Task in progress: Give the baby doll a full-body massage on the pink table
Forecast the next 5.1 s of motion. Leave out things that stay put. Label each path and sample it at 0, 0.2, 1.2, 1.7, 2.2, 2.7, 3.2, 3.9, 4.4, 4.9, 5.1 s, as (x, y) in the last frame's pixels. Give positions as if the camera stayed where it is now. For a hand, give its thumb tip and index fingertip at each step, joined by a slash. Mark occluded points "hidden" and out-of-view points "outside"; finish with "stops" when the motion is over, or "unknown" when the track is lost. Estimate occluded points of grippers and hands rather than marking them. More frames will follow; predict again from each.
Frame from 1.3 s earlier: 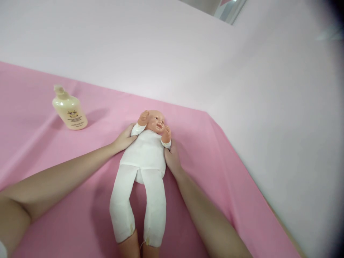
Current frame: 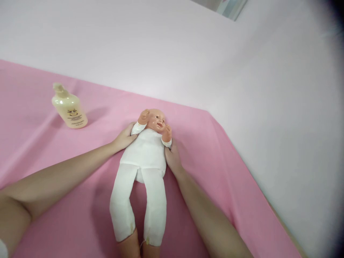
left hand: (139, 134)/(140, 124) (139, 134)/(140, 124) (139, 133)/(140, 123) (139, 133)/(140, 123) (136, 136)/(144, 125) (134, 127)/(132, 118) (136, 133)/(138, 120) (135, 135)/(142, 125) (134, 132)/(139, 121) (133, 129)/(131, 114) (134, 132)/(138, 120)
right hand: (166, 146)/(164, 137) (166, 146)/(164, 137) (166, 146)/(164, 137) (166, 146)/(165, 137) (165, 144)/(164, 137) (172, 140)/(178, 133) (169, 143)/(170, 136) (169, 144)/(170, 135) (169, 144)/(169, 136) (173, 142)/(178, 134) (170, 143)/(170, 136)

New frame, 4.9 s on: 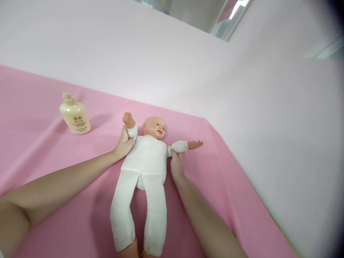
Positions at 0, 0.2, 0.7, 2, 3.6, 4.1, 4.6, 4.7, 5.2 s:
left hand: (134, 136)/(132, 122) (135, 138)/(139, 128) (134, 142)/(143, 132) (137, 139)/(140, 126) (138, 136)/(145, 129) (138, 134)/(137, 122) (137, 139)/(144, 130) (138, 138)/(142, 129) (135, 142)/(144, 134)
right hand: (172, 149)/(178, 142) (170, 150)/(170, 143) (168, 150)/(167, 143) (169, 148)/(173, 138) (167, 150)/(166, 144) (173, 149)/(173, 140) (167, 150)/(166, 142) (170, 149)/(169, 142) (167, 150)/(165, 145)

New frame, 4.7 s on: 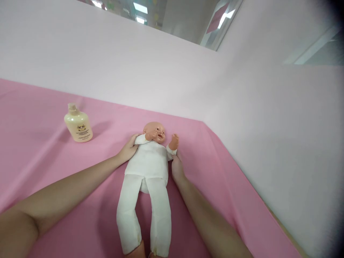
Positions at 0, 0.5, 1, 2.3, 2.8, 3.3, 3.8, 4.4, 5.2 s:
left hand: (139, 144)/(142, 135) (137, 147)/(144, 139) (137, 142)/(133, 130) (141, 142)/(137, 128) stops
right hand: (171, 153)/(169, 146) (168, 154)/(165, 148) (172, 150)/(178, 142) (167, 152)/(176, 144) (167, 153)/(172, 145) stops

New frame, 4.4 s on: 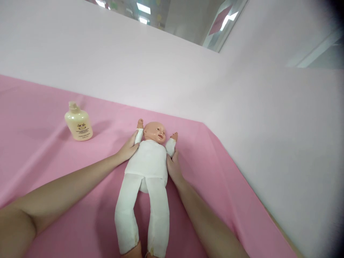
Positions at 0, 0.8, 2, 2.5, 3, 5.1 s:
left hand: (140, 142)/(138, 129) (140, 142)/(139, 129) (136, 142)/(138, 136) (139, 139)/(139, 129) (141, 149)/(145, 146) (137, 144)/(140, 134)

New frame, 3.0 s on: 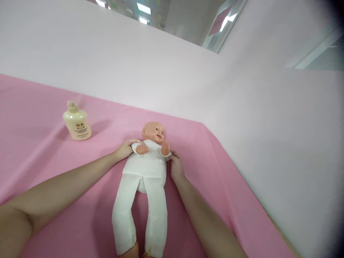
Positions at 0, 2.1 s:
left hand: (139, 149)/(144, 145) (136, 144)/(139, 134)

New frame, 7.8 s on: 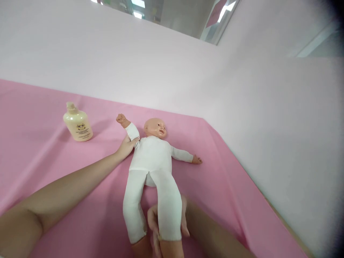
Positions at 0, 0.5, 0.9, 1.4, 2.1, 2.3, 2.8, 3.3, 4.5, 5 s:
left hand: (139, 137)/(138, 135) (145, 145)/(146, 140) (146, 146)/(146, 139) (143, 141)/(142, 137) (144, 147)/(150, 142) (141, 147)/(149, 143) (144, 140)/(143, 137) (144, 140)/(143, 137) (148, 146)/(150, 140) (143, 148)/(149, 142)
right hand: (187, 241)/(157, 233) (179, 197)/(153, 192) (167, 183)/(150, 183) (171, 249)/(148, 239) (169, 168)/(153, 177) (168, 168)/(152, 176) (177, 223)/(154, 227) (183, 192)/(158, 196) (171, 207)/(151, 213) (168, 170)/(155, 178)

